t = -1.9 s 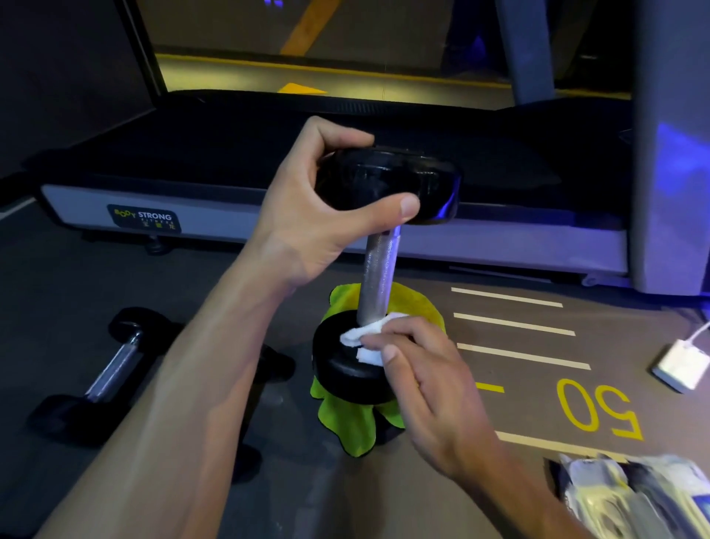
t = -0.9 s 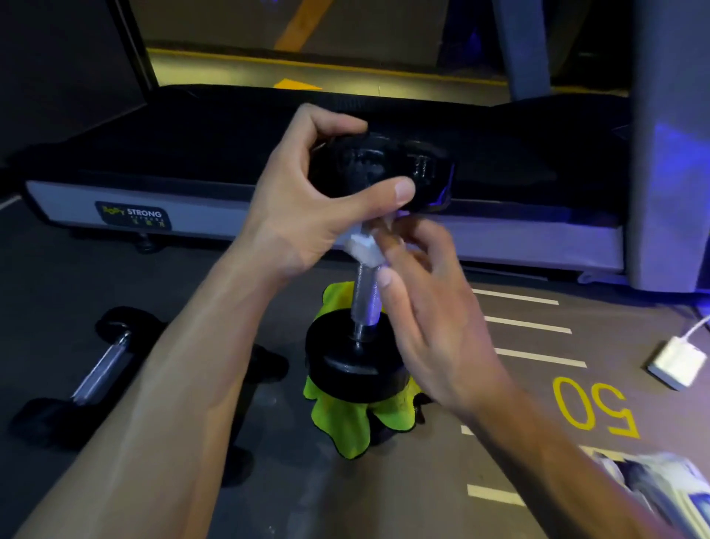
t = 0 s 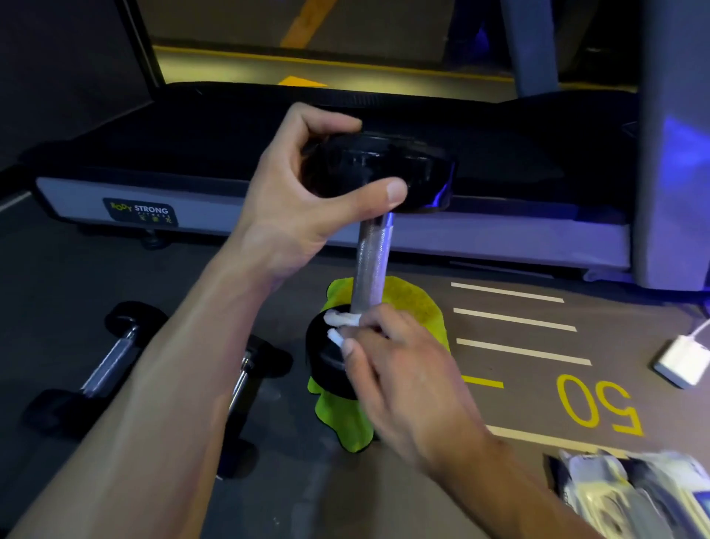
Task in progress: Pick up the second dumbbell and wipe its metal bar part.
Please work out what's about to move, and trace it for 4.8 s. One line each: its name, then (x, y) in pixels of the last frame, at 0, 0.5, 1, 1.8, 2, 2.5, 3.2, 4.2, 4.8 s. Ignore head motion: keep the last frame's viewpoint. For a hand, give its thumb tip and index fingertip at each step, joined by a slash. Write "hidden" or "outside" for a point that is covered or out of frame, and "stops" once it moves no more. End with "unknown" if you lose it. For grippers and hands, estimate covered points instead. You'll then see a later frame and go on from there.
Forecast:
black round-headed dumbbell with chrome bar: (372, 262) (370, 262) (359, 266) (350, 263) (351, 263) (355, 261) (349, 263) (352, 264) (355, 263)
white wet wipe: (343, 326) (355, 305) (366, 250) (355, 234) (365, 269) (323, 321) (340, 264) (358, 323) (386, 306)
left hand: (399, 189)/(357, 135) (390, 187)/(350, 135) (366, 185)/(328, 134) (343, 177)/(313, 135) (372, 173)/(315, 138) (375, 174)/(317, 136) (359, 169)/(314, 133) (364, 174)/(320, 135) (368, 173)/(323, 135)
right hand: (349, 340)/(341, 342) (385, 315)/(360, 299) (387, 263)/(367, 243) (375, 269)/(360, 234) (392, 263)/(372, 271) (306, 338)/(318, 354) (358, 280)/(348, 276) (368, 325)/(377, 328) (390, 297)/(403, 309)

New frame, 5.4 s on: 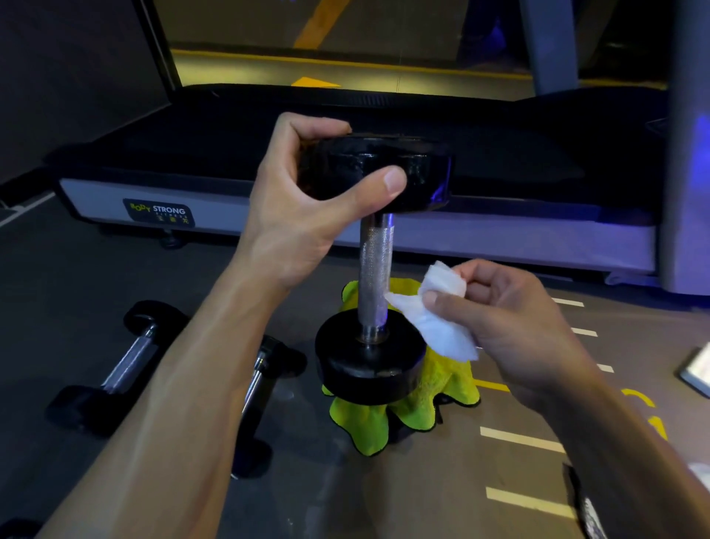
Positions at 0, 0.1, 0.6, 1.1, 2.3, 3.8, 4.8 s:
black round-headed dumbbell with chrome bar: (375, 267) (376, 267) (381, 270) (389, 273) (419, 254) stops
white wet wipe: (438, 312) (437, 313) (473, 316) (458, 297) (467, 287) (420, 296) (400, 292)
left hand: (393, 174)/(346, 135) (395, 173)/(347, 134) (407, 171)/(357, 132) (432, 177)/(376, 132) (476, 172)/(407, 124) (465, 175)/(405, 124) (471, 178)/(409, 127)
right hand: (426, 298)/(438, 296) (419, 301)/(451, 306) (452, 297)/(479, 302) (448, 269)/(491, 290) (471, 264)/(474, 269) (426, 301)/(431, 262) (384, 268)/(376, 279)

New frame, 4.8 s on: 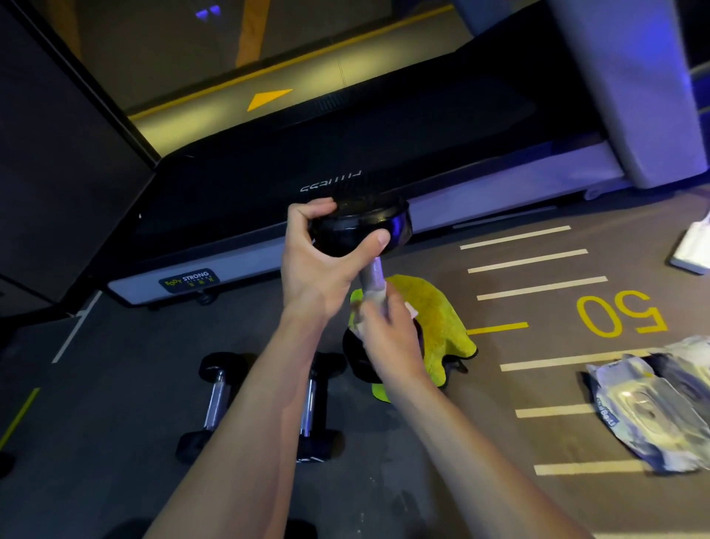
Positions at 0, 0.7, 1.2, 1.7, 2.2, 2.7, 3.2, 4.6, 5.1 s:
black round-headed dumbbell with chrome bar: (373, 290) (375, 290) (370, 287) (371, 287) (374, 284) (369, 279) (360, 282) (350, 296) (343, 300)
white wet wipe: (375, 308) (370, 320) (368, 313) (373, 269) (371, 282) (369, 294) (367, 306) (373, 297) (374, 313)
right hand: (358, 297)/(356, 304) (387, 287)/(368, 307) (377, 293)/(374, 274) (367, 257)/(349, 255) (360, 256)/(359, 240) (349, 265)/(357, 239) (361, 316)/(356, 297) (363, 299)/(368, 310) (372, 331)/(368, 304)

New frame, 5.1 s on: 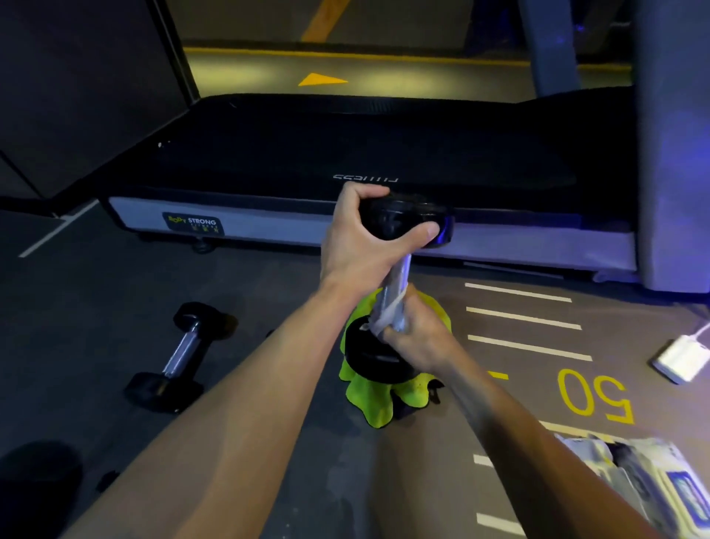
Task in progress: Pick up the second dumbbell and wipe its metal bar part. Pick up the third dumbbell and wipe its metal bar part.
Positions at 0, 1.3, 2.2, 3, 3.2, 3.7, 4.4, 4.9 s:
black round-headed dumbbell with chrome bar: (395, 288) (315, 294) (226, 326) (244, 349) (242, 350) (240, 353) (240, 353) hidden
white wet wipe: (388, 315) (361, 311) (300, 404) (286, 389) (283, 385) (274, 376) (291, 381) (450, 372)
black round-headed dumbbell with chrome bar: (181, 352) (181, 352) (181, 352) (181, 352) (181, 352) (181, 353) (171, 354) (376, 282)
left hand: (435, 228)/(387, 194) (317, 283)/(339, 294) (234, 319)/(226, 341) (250, 343)/(245, 363) (247, 342)/(240, 360) (197, 340)/(192, 349) (192, 331)/(181, 344) (385, 249)/(383, 256)
right hand: (380, 331)/(385, 304) (363, 311)/(344, 300) (302, 388)/(293, 386) (286, 377)/(281, 377) (283, 373)/(277, 376) (274, 361)/(268, 366) (273, 387)/(284, 371) (417, 380)/(430, 359)

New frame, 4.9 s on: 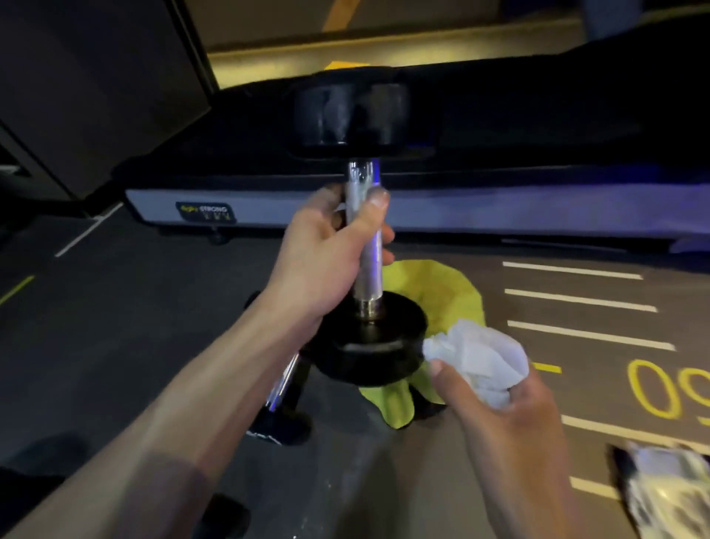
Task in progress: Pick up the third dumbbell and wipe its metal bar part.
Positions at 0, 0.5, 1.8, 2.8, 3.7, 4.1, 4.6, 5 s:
white wet wipe: (477, 358) (518, 287) (459, 300) (427, 298) (396, 316) (384, 249) (388, 304) (397, 310)
black round-headed dumbbell with chrome bar: (365, 233) (399, 250) (381, 251) (385, 249) stops
left hand: (380, 191)/(378, 203) (412, 219)/(413, 226) (388, 208)/(374, 121) (397, 205)/(387, 120) stops
right hand: (431, 368)/(449, 340) (503, 302)/(492, 265) (453, 283)/(420, 288) (438, 297)/(427, 294) (401, 333)/(389, 314) (403, 260)/(382, 250) (406, 315)/(384, 311) (413, 315)/(395, 319)

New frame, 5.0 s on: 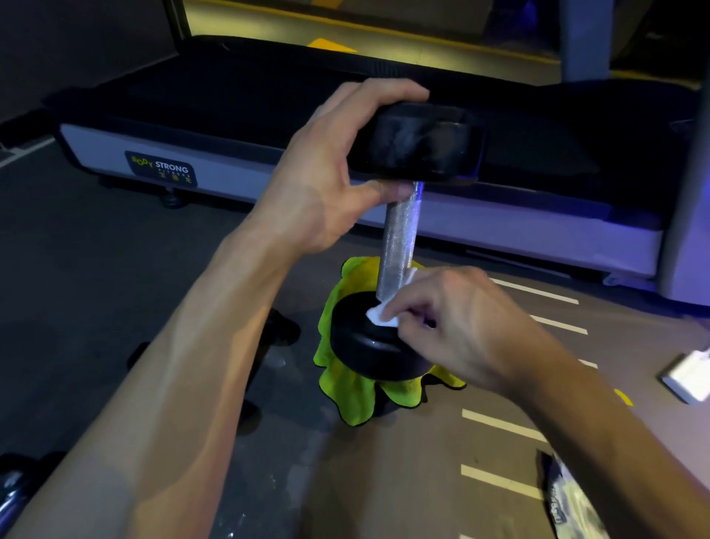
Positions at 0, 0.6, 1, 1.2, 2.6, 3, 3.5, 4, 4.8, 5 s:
white wet wipe: (387, 308) (382, 293) (405, 227) (390, 291) (393, 215) (405, 207) (397, 249) (397, 209) (396, 310) (389, 311)
left hand: (407, 195)/(410, 104) (411, 196)/(417, 103) (417, 195)/(426, 100) (422, 189)/(421, 101) (397, 113)/(430, 94) (393, 111)/(422, 95) (396, 109)/(428, 94) (421, 133)/(427, 100) (414, 134)/(421, 105) (413, 139)/(408, 110)
right hand: (404, 315)/(383, 317) (399, 291)/(379, 290) (406, 248)/(394, 239) (392, 304)/(376, 302) (420, 244)/(403, 207) (404, 286)/(395, 226) (393, 300)/(385, 256) (416, 263)/(414, 204) (422, 302)/(391, 322) (417, 315)/(384, 325)

